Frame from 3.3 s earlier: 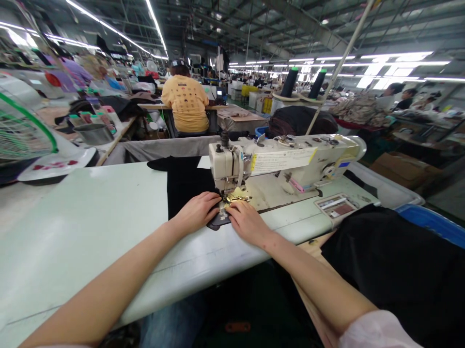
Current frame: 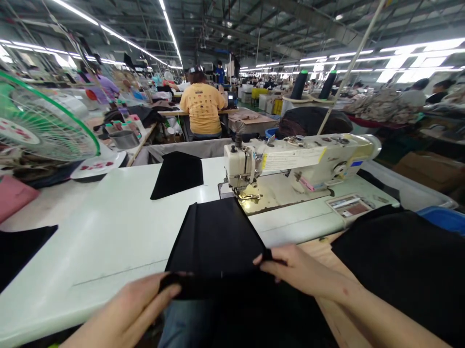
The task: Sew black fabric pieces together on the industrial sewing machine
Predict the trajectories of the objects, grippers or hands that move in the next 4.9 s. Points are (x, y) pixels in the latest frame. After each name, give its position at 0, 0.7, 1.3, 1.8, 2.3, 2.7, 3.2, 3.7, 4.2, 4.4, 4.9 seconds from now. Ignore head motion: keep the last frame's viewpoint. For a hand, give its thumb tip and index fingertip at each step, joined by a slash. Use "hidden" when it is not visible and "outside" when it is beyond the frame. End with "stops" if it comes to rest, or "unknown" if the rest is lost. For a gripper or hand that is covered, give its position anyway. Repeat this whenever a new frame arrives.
black fabric piece: (215, 249) (211, 237) (221, 242) (229, 240) (232, 239) (232, 244) (232, 245) (206, 258) (216, 246) (216, 239) (216, 236)
right hand: (262, 266)/(260, 273) (241, 219)/(243, 221) (254, 218)/(255, 215) (268, 215)/(269, 208) (274, 210)/(276, 206) (275, 208)/(275, 207) (273, 210)/(279, 206) (250, 274)/(243, 277) (259, 256)/(254, 259) (256, 251)/(250, 255) (258, 256)/(248, 256)

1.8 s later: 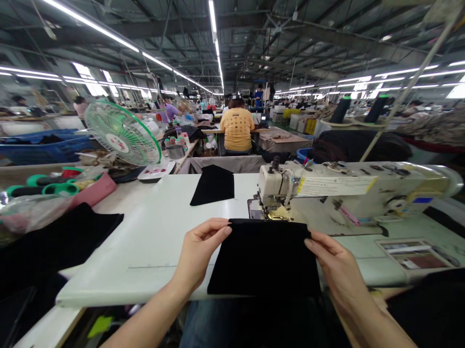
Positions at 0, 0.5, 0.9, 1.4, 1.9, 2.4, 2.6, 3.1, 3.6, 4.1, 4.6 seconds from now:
black fabric piece: (265, 258) (268, 258) (261, 264) (254, 265) (232, 271) (240, 264) (240, 256) (241, 252) (242, 243) (241, 235) (239, 210)
left hand: (230, 229)/(228, 228) (233, 226)/(228, 227) (233, 225)/(224, 224) (233, 231)/(219, 226) (261, 215)/(262, 216) (262, 216)/(262, 215) (263, 213)/(263, 209) (265, 224)/(265, 220) (272, 280)/(279, 280) (269, 270)/(278, 267) (266, 234)/(269, 231)
right hand: (305, 241)/(305, 233) (313, 237)/(315, 232) (315, 235)/(314, 233) (312, 237)/(318, 233) (281, 303)/(273, 303) (291, 285)/(284, 287) (287, 279)/(280, 281) (289, 284)/(278, 282) (288, 284)/(278, 282) (283, 269)/(275, 268) (275, 233)/(269, 232)

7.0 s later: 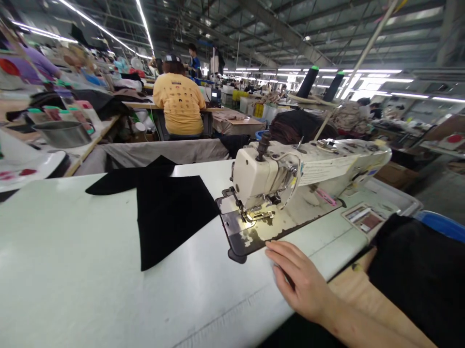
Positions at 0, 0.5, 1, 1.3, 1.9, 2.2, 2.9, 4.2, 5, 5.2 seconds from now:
right hand: (278, 268)/(264, 255) (280, 268)/(264, 253) (286, 273)/(274, 270) (292, 288)/(282, 291) outside outside outside outside outside outside

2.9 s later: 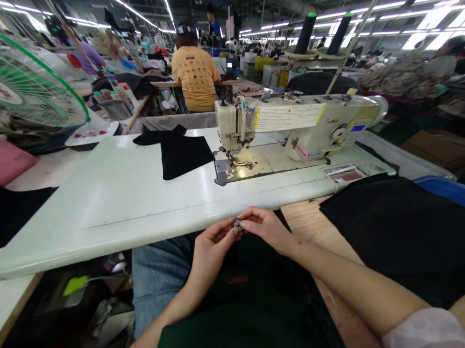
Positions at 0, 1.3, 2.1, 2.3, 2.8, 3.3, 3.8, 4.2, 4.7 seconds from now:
left hand: (240, 229)/(237, 220) (238, 232)/(238, 222) (235, 230)/(228, 221) (233, 230)/(227, 221) (233, 230)/(227, 223) (232, 230)/(231, 224) stops
right hand: (240, 225)/(238, 222) (240, 224)/(236, 221) (241, 227)/(232, 224) (242, 230)/(229, 222) (244, 232)/(229, 222) (243, 232)/(230, 224) (240, 229)/(238, 224) (238, 228)/(239, 225) (235, 231)/(237, 228)

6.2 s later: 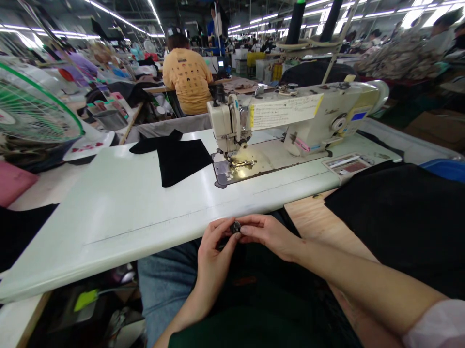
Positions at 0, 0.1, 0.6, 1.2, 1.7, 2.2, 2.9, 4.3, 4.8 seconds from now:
metal bobbin case: (236, 227) (237, 228) (237, 231) (237, 231) (236, 235) (237, 235) (237, 239) (230, 237) (230, 231)
silver bobbin with black thread: hidden hidden hidden (241, 226) (238, 230) (238, 232) (240, 230) (255, 198) (252, 204)
left hand: (239, 233)/(236, 219) (240, 235)/(237, 220) (239, 237)/(238, 221) (240, 234)/(237, 227) (238, 232)/(239, 234) (238, 235)/(238, 233) (237, 233)/(240, 232) (227, 234)/(233, 226) (227, 234)/(233, 222)
right hand: (240, 230)/(232, 223) (240, 230)/(234, 224) (240, 234)/(238, 224) (248, 235)/(242, 221) (243, 236)/(238, 231) (244, 237)/(239, 234) (244, 236)/(240, 229) (258, 195)/(254, 201) (254, 205)/(251, 203)

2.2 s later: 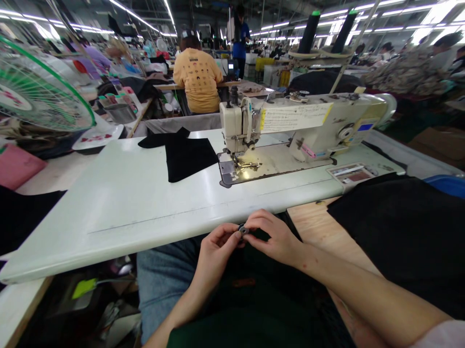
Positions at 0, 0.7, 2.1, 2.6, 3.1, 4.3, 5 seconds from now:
silver bobbin with black thread: (243, 230) (245, 229) (261, 199) (259, 204) (244, 229) hidden hidden
left hand: (243, 233)/(242, 232) (242, 231)/(244, 231) (232, 232)/(238, 224) (232, 232)/(238, 220) (238, 232)/(240, 222) (244, 236)/(241, 225) (250, 240)/(244, 229)
right hand: (248, 236)/(245, 232) (249, 234)/(245, 228) (265, 196)/(260, 202) (261, 205)/(257, 203) (246, 236)/(241, 226) (245, 231)/(245, 229) (247, 233)/(251, 234)

